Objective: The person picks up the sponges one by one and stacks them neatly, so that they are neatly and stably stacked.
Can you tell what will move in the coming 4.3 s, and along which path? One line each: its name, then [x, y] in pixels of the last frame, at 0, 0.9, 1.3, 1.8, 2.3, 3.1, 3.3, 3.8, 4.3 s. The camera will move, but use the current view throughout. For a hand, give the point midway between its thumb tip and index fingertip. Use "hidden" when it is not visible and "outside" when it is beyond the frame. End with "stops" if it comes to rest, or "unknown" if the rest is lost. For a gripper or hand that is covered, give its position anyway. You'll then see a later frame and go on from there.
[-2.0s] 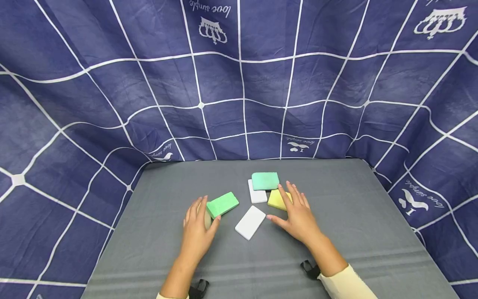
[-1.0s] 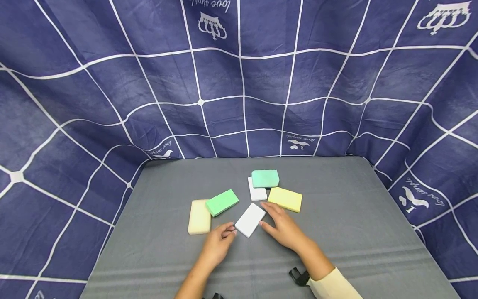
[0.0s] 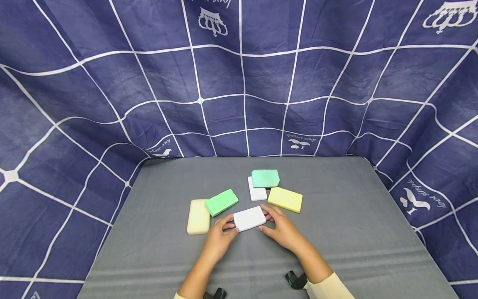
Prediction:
left hand: [233, 226] [232, 223] [232, 223] [232, 224] [220, 213] [208, 209] stops

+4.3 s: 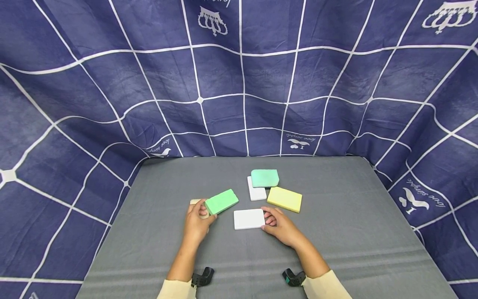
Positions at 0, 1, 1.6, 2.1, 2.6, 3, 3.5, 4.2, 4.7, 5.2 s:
bright green sponge: [222, 202] [239, 209] [250, 216] stops
cream sponge: [194, 203] [194, 203] [194, 203] [194, 203] [194, 203] [194, 203] [194, 203] [194, 203] [194, 203] [197, 214]
left hand: [206, 210] [221, 214] [233, 219] [233, 219] [233, 220] [233, 221] [233, 221] [227, 219] [209, 215] [191, 215]

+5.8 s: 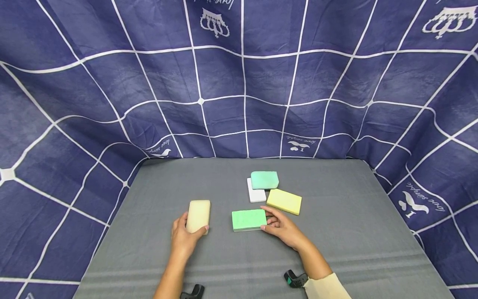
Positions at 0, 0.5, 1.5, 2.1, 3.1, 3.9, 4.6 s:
cream sponge: [198, 216] [199, 216] [202, 212] [209, 209] [231, 213] [248, 214] [250, 215]
left hand: [190, 223] [193, 224] [192, 221] [195, 219] [214, 219] [231, 217] [233, 217]

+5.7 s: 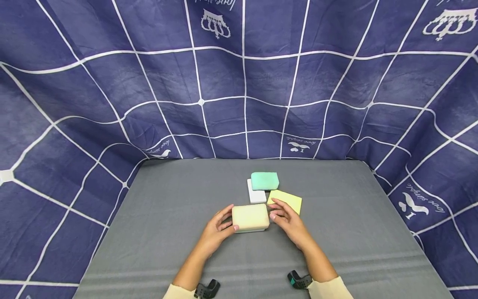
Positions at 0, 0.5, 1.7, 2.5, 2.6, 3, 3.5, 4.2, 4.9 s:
yellow sponge: [286, 201] [286, 201] [284, 202] [284, 203] [284, 203] [285, 204] [287, 205] [281, 201] [265, 206]
right hand: [270, 209] [284, 207] [297, 208] [296, 208] [296, 209] [296, 210] [299, 211] [294, 209] [277, 211]

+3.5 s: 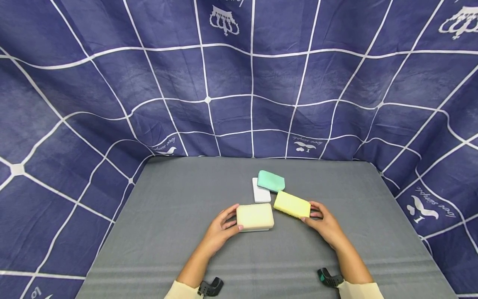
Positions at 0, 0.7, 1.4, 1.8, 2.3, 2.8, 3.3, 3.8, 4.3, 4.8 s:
cream sponge: [255, 216] [255, 216] [252, 220] [253, 224] [255, 227] stops
yellow sponge: [292, 205] [287, 201] [271, 206] [263, 210] [257, 213] stops
right hand: [304, 212] [300, 209] [283, 211] [275, 214] [268, 216] [268, 216] [267, 215] [270, 211] [281, 200] [284, 193]

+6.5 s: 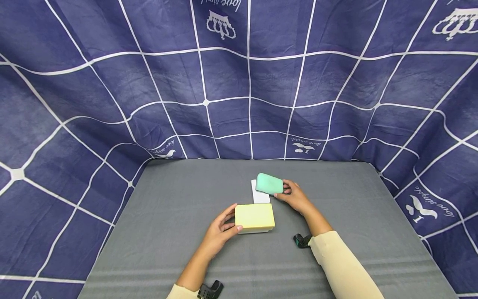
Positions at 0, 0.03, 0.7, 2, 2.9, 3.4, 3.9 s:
yellow sponge: [255, 216] [255, 216] [255, 216] [254, 217] [254, 224] stops
mint green sponge: [270, 184] [270, 184] [273, 184] [269, 193] [257, 209] stops
right hand: [277, 188] [277, 188] [281, 189] [278, 198] [266, 213] stops

